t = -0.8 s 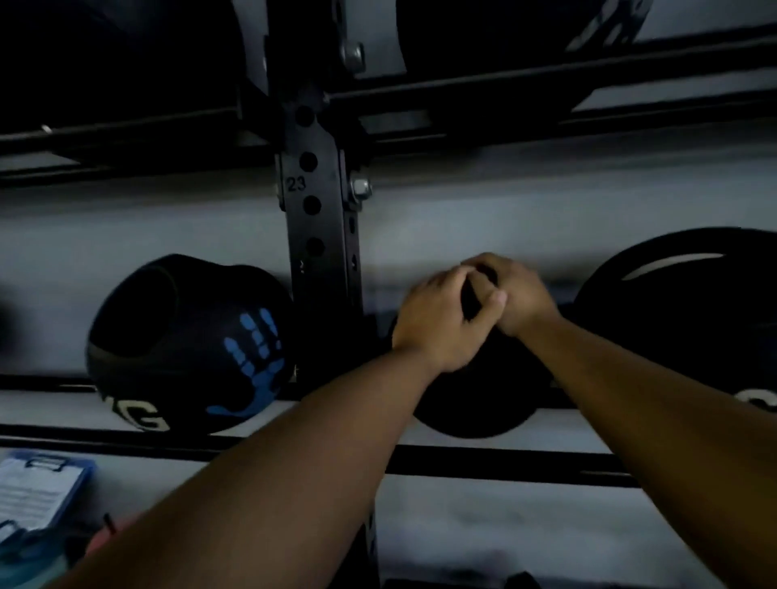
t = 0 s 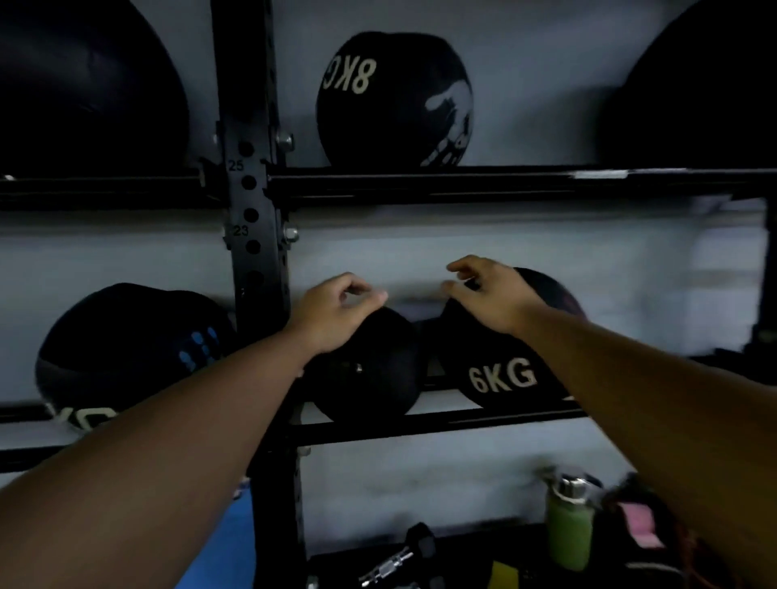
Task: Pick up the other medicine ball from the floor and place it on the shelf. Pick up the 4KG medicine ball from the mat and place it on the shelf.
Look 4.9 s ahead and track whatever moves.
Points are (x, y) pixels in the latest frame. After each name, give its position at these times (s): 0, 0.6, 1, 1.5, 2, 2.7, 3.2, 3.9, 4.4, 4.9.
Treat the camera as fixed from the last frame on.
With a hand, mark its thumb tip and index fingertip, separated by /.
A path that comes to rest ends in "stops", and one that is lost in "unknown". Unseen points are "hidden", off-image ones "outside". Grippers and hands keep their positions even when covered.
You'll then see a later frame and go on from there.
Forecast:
left hand: (388, 296)/(377, 298) outside unknown
right hand: (442, 283)/(446, 268) outside unknown

